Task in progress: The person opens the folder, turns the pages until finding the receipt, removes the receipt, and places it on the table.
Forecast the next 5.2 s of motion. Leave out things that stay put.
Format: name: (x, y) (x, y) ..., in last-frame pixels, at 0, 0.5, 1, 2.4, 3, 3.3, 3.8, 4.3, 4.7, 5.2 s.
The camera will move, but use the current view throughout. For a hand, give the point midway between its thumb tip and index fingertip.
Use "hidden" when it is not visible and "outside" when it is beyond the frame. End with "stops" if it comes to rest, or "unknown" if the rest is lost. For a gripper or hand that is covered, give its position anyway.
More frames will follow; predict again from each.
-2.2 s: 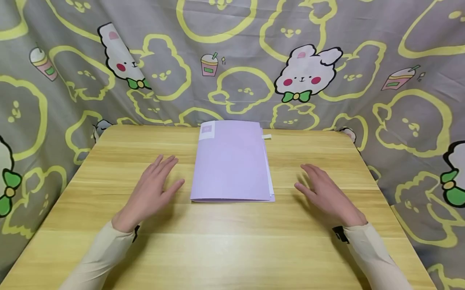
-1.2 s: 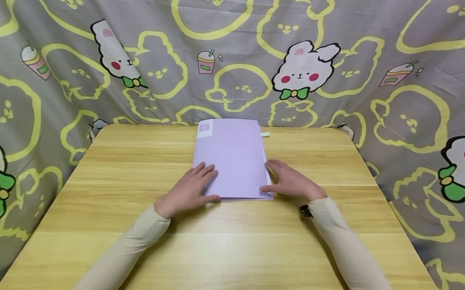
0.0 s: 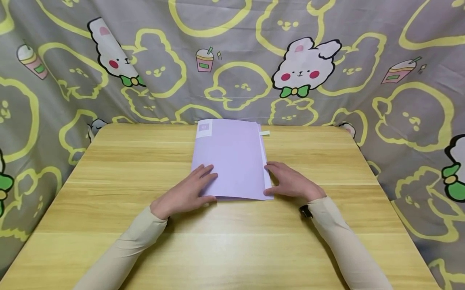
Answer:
purple folder: (229, 159) (230, 153) (229, 150) (214, 153) (207, 155) (201, 155) (196, 155) (194, 157) stops
left hand: (216, 188) (213, 184) (208, 176) (193, 162) (174, 153) (164, 149) (149, 146) (129, 144) (116, 141) (127, 152)

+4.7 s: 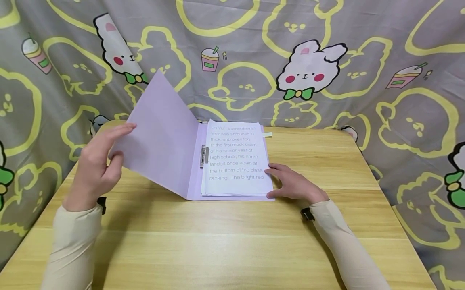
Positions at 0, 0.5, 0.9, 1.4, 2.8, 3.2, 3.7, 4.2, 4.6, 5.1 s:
left hand: (121, 139) (131, 150) (134, 156) (143, 168) (182, 180) unknown

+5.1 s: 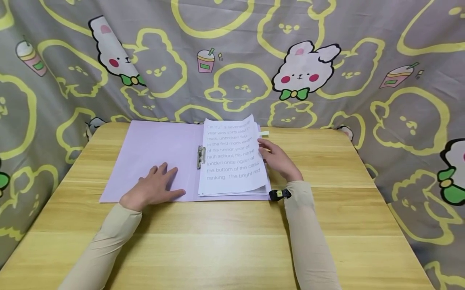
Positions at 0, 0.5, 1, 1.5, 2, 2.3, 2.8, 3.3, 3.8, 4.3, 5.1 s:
white page with large print: (232, 156) (230, 156) (229, 156) (228, 155) (226, 154) (223, 155) (218, 156) (211, 157) (203, 159) (193, 160) (183, 161)
left hand: (179, 180) (174, 167) (169, 162) stops
right hand: (258, 143) (252, 143) (244, 144) (235, 147) (228, 152) (224, 155) (221, 158) (216, 161) (210, 165) (206, 169) (198, 176)

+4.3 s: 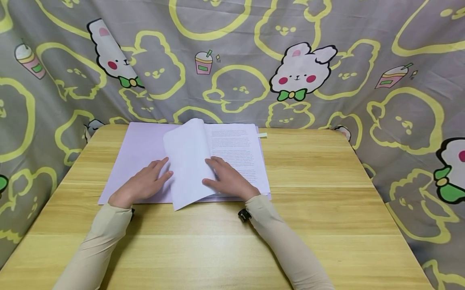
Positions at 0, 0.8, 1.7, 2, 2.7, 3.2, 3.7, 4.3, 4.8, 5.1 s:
white page with large print: (191, 161) (182, 162) (178, 159) stops
left hand: (168, 165) (169, 166) (174, 176) (174, 176) (173, 179) stops
right hand: (204, 170) (197, 177) (194, 187) (195, 188) (202, 181) (218, 163) (243, 149) (250, 149) stops

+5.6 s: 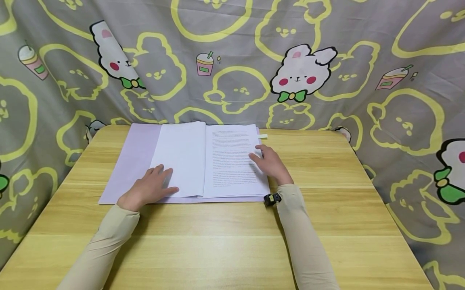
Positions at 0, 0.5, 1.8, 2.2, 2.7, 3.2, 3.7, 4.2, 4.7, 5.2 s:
white page with small print: (233, 160) (234, 157) (232, 155) (231, 155) (228, 156) (224, 157) (221, 158) stops
right hand: (253, 150) (255, 144) (239, 147) (234, 149) (230, 152) (227, 155) (225, 156) stops

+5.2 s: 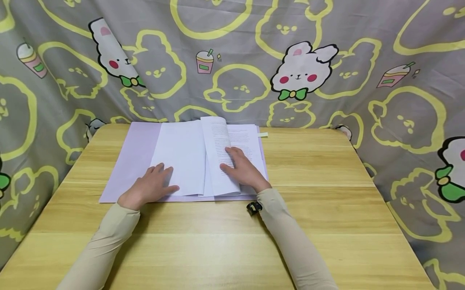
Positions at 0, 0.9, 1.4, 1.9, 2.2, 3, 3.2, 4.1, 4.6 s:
white page with small print: (219, 156) (209, 158) (202, 159) (192, 159) (185, 160) stops
right hand: (223, 156) (214, 162) (210, 164) (205, 167) (201, 171) (197, 180) (198, 182) (220, 165) (249, 151)

